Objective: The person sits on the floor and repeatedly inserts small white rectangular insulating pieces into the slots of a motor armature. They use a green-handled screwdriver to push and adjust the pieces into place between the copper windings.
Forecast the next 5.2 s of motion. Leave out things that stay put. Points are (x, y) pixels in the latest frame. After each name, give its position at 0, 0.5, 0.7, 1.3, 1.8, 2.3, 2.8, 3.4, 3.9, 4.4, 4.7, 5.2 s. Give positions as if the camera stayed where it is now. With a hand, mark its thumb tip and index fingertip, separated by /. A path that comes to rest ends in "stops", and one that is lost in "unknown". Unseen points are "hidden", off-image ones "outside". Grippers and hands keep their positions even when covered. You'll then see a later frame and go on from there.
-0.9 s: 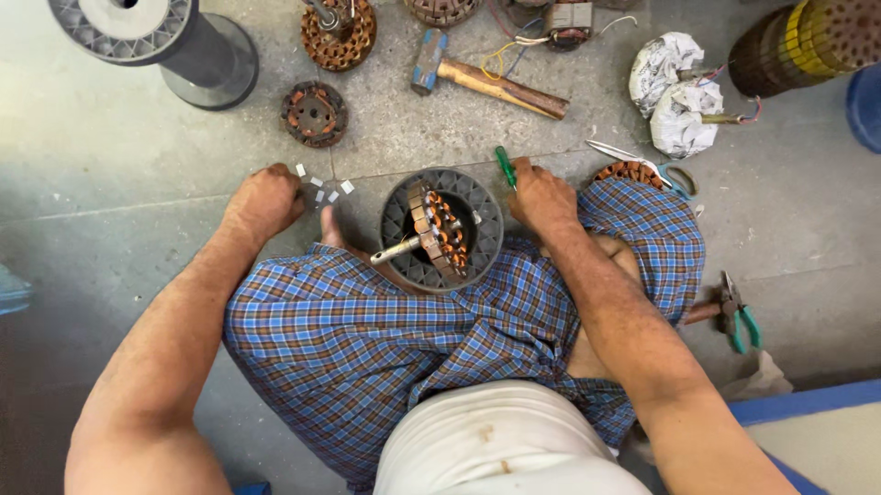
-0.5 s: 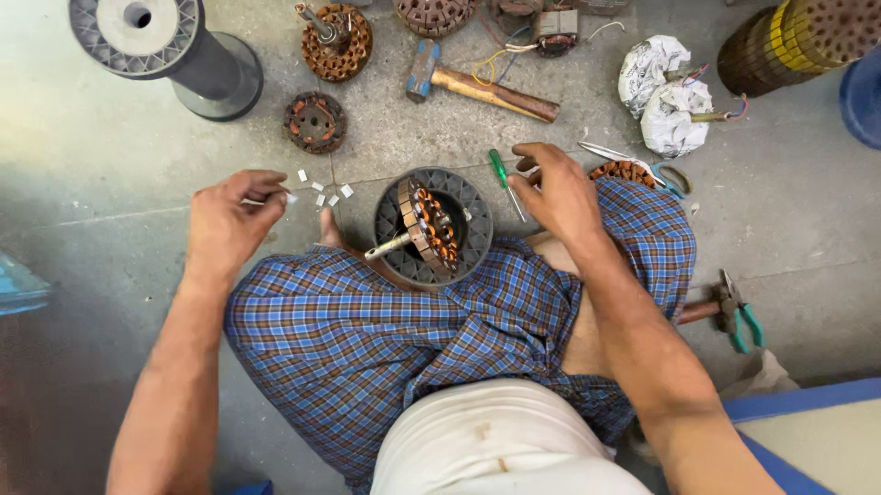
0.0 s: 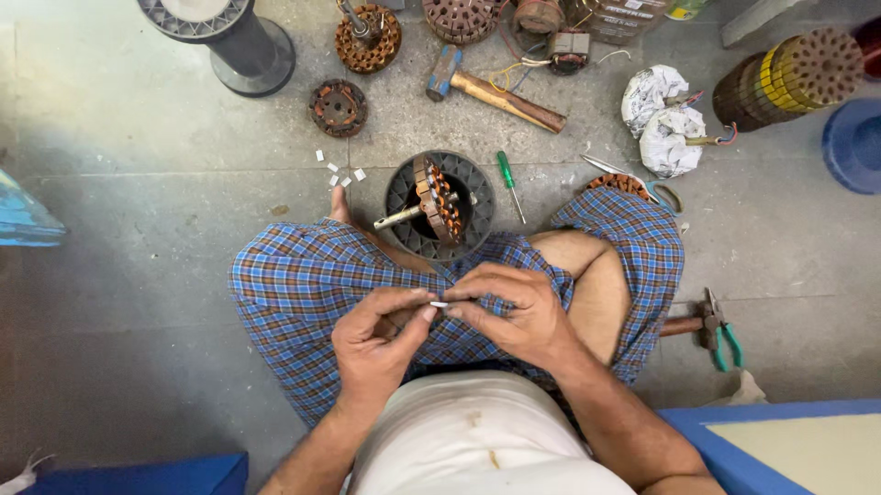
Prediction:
small white insulating piece: (439, 304) (447, 323) (444, 319) (438, 287) (437, 298) (434, 222) (431, 222) (431, 219) (426, 216) hidden hidden hidden
copper-wound motor armature with shaft: (436, 201) (436, 201) (436, 201) (436, 201) (436, 201) (428, 212) stops
left hand: (430, 312)/(423, 294) (440, 333)/(440, 319) (440, 325)/(435, 315) (430, 301)/(428, 285) (429, 310)/(425, 297) (409, 231)/(413, 177) (411, 227)/(412, 179) (421, 239)/(414, 180) stops
right hand: (454, 312)/(451, 296) (455, 327)/(458, 316) (453, 324)/(456, 312) (446, 298)/(444, 276) (448, 303)/(446, 288) (446, 231)/(440, 218) (442, 227)/(437, 211) (441, 224)/(434, 208) (437, 230)/(433, 211) (438, 237)/(428, 217) (437, 240)/(426, 217) (438, 229)/(433, 213)

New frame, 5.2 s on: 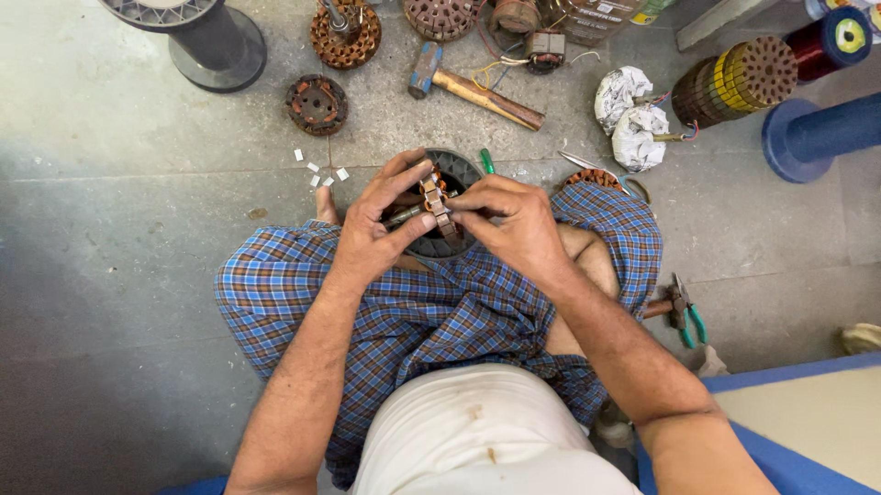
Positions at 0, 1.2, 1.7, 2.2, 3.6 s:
green-handled screwdriver: (487, 164) (487, 164) (487, 164) (494, 185) (537, 162)
left hand: (438, 225)/(429, 167) (431, 225)/(425, 216) (431, 221)/(425, 211) (456, 261)/(413, 165) (454, 246)/(426, 211)
right hand: (458, 216)/(454, 200) (462, 220)/(458, 204) (455, 215)/(444, 185) (498, 197)/(501, 191) (502, 186)/(527, 155)

